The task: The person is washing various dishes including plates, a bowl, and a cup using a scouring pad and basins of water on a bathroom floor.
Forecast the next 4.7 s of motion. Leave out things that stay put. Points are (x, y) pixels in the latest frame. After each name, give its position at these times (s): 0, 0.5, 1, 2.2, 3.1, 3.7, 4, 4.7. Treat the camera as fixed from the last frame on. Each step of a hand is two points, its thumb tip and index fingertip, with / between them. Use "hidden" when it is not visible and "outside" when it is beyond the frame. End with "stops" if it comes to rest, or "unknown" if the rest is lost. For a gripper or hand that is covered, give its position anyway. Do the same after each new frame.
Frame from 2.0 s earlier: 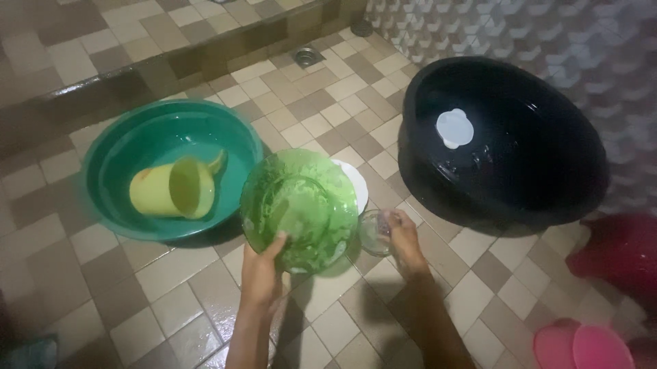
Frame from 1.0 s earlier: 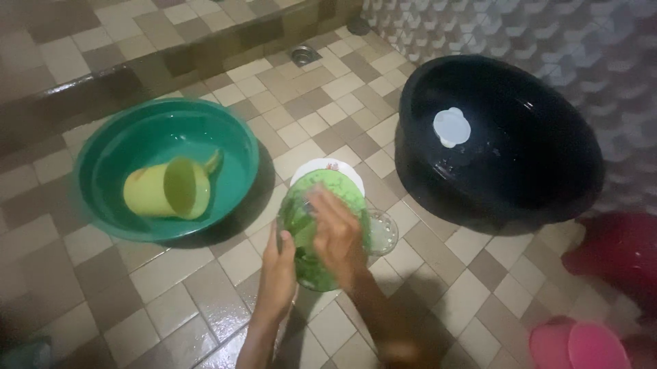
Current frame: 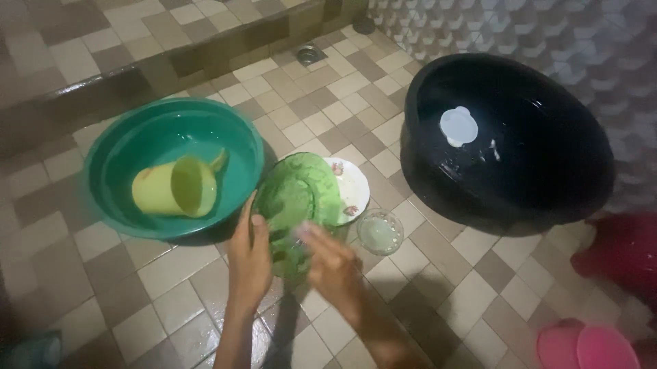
green glass plate: (295, 213) (316, 208) (346, 231) (322, 222) (310, 229) (326, 246) (326, 240) (323, 235)
steel scouring pad: (300, 236) (292, 227) (322, 211) (346, 192) (320, 233) (332, 222) (291, 218) hidden
left hand: (258, 213)/(253, 194) (276, 211)/(278, 191) (306, 226)/(310, 207) (294, 224)/(292, 201) (279, 223)/(272, 208) (299, 228)/(299, 211) (283, 224)/(285, 212) (272, 225)/(283, 230)
right hand: (314, 246)/(299, 229) (304, 246)/(293, 230) (334, 218)/(327, 199) (350, 204)/(346, 178) (336, 248)/(325, 220) (338, 232)/(330, 209) (302, 242)/(295, 219) (292, 247)/(286, 221)

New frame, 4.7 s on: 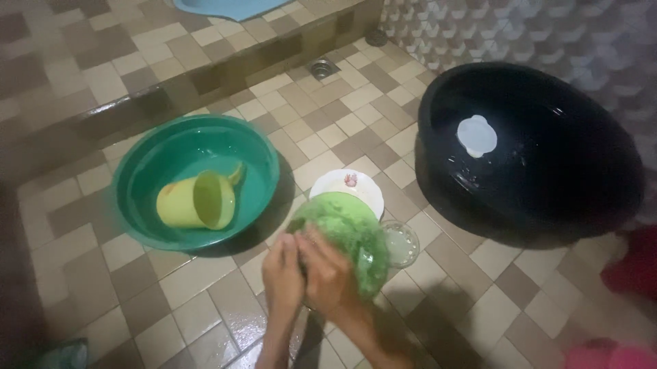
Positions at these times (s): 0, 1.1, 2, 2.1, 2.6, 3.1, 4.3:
green glass plate: (337, 248) (341, 252) (296, 219) (295, 215) (344, 160) (474, 139) (515, 152)
steel scouring pad: hidden (353, 219) (367, 242) (373, 235) (423, 198) (546, 198) (532, 187)
left hand: (287, 239)/(297, 242) (296, 239)/(305, 236) (247, 229)/(243, 217) (257, 228)/(244, 210) (321, 186)/(294, 157) (425, 156)/(413, 127) (465, 154)/(472, 153)
right hand: (306, 260)/(300, 235) (360, 239)/(349, 209) (376, 221)/(364, 225) (376, 202)/(369, 211) (402, 166)/(395, 149) (530, 164)/(517, 142) (537, 171)/(536, 162)

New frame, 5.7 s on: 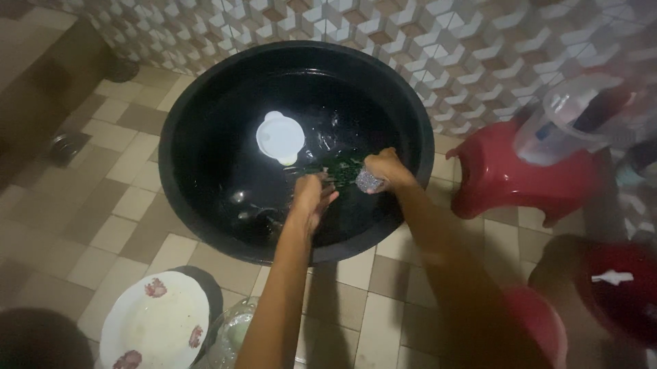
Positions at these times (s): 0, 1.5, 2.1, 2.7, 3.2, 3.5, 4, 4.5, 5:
green glass plate: (344, 174) (324, 187) stops
steel scouring pad: (369, 180) (365, 170) (270, 215) (160, 319) (150, 316) (154, 327) (243, 291) (246, 291) (249, 290)
white floral plate: (156, 326) (156, 326) (156, 326) (156, 326) (156, 326) (156, 326) (201, 292) (190, 307) (187, 301)
yellow water dipper: outside outside outside outside outside (39, 351) outside outside outside
left hand: (322, 174)/(327, 173) (270, 186)/(267, 173) (103, 287)/(123, 266) (115, 334)/(133, 319) (79, 351)/(87, 329) (40, 348)/(46, 341) outside outside outside
right hand: (366, 163)/(382, 156) (358, 150)/(350, 154) (244, 193)/(243, 191) (131, 318)/(140, 314) (140, 327)/(145, 326) (131, 321)/(139, 317) (231, 285)/(245, 273) (226, 302)/(246, 284) (227, 288)/(239, 286)

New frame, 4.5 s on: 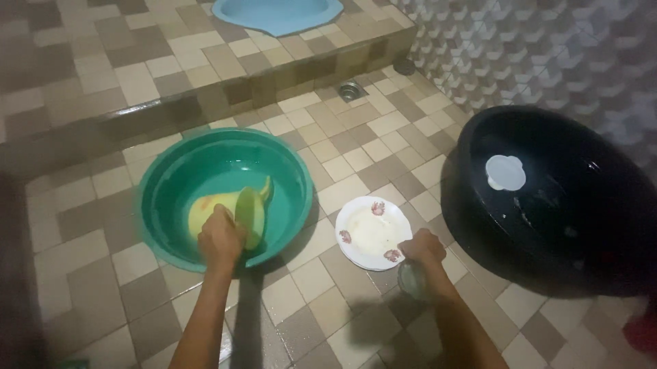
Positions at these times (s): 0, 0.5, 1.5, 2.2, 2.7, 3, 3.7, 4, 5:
steel scouring pad: (413, 249) (410, 250) (407, 250) (401, 266) (395, 285) (396, 291) (391, 301) (389, 306) (358, 319)
white floral plate: (373, 233) (365, 228) (362, 229) (361, 227) (364, 243) (370, 251) (363, 265) (351, 262) (317, 275)
yellow water dipper: (227, 217) (217, 222) (220, 225) (264, 195) (345, 199) (364, 200) (388, 205) (291, 188) (227, 235)
left hand: (238, 220)/(227, 219) (226, 222)/(217, 221) (220, 223)/(212, 224) (238, 203)/(233, 203) (319, 206)/(316, 204) (338, 214)/(338, 209) (356, 219)/(362, 222) (281, 203)/(282, 199) (241, 241)/(232, 232)
right hand: (400, 246)/(415, 244) (396, 238)/(402, 243) (390, 238)/(389, 235) (391, 246)/(388, 238) (389, 263)/(387, 253) (389, 268)/(383, 255) (381, 278)/(375, 264) (380, 283)/(374, 264) (346, 299)/(339, 290)

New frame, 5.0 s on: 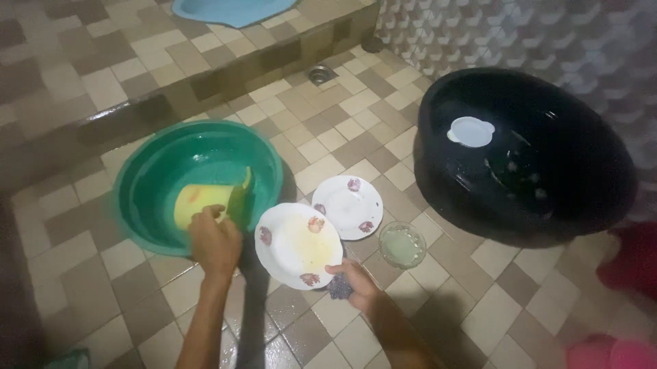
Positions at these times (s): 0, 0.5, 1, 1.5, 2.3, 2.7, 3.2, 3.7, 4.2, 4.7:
steel scouring pad: (340, 287) (332, 305) (350, 288) (406, 244) (391, 246) (405, 227) (377, 204) (370, 211) (326, 243) (328, 228)
white floral plate: (299, 246) (297, 256) (300, 247) (306, 240) (330, 242) (324, 239) (337, 240) (338, 241) (348, 245) (359, 256)
left hand: (227, 218)/(219, 210) (273, 238)/(255, 229) (274, 237)/(272, 234) (278, 248)/(277, 231) (277, 233)/(294, 221) (274, 235)/(293, 223) (290, 233)/(308, 224) (293, 231)/(307, 220) (299, 233)/(315, 229) (313, 234)/(328, 240)
right hand: (328, 268)/(323, 263) (322, 285)/(318, 279) (337, 259)/(334, 268) (402, 233)/(399, 225) (394, 247)/(392, 239) (401, 226)/(397, 216) (370, 210)/(363, 196) (364, 226)/(364, 202) (333, 248)/(324, 232) (342, 231)/(334, 219)

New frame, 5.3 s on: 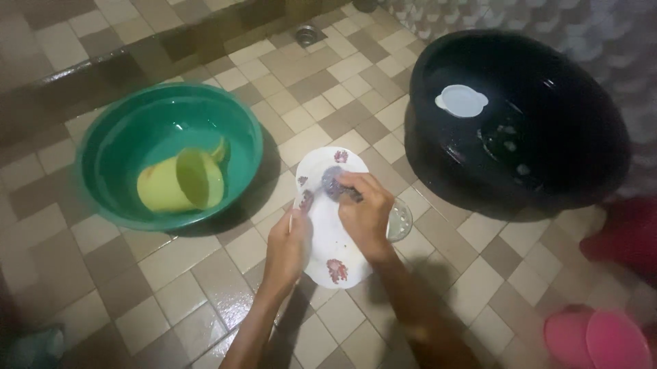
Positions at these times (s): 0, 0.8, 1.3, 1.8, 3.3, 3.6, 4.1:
steel scouring pad: (338, 184) (353, 185) (359, 183) (353, 182) (311, 208) (309, 233) (303, 229)
white floral plate: (337, 230) (341, 231) (342, 228) (343, 230) (337, 217) (329, 208) (329, 206)
left hand: (294, 209)/(311, 220) (303, 216)/(315, 210) (305, 213)/(313, 207) (307, 214)/(315, 206) (284, 205)/(297, 190) (280, 203)/(291, 190) (272, 202)/(282, 184)
right hand: (345, 195)/(339, 179) (357, 196)/(353, 182) (365, 194)/(361, 179) (359, 193)/(355, 179) (310, 216)/(310, 201) (305, 238)/(301, 224) (309, 228)/(298, 210)

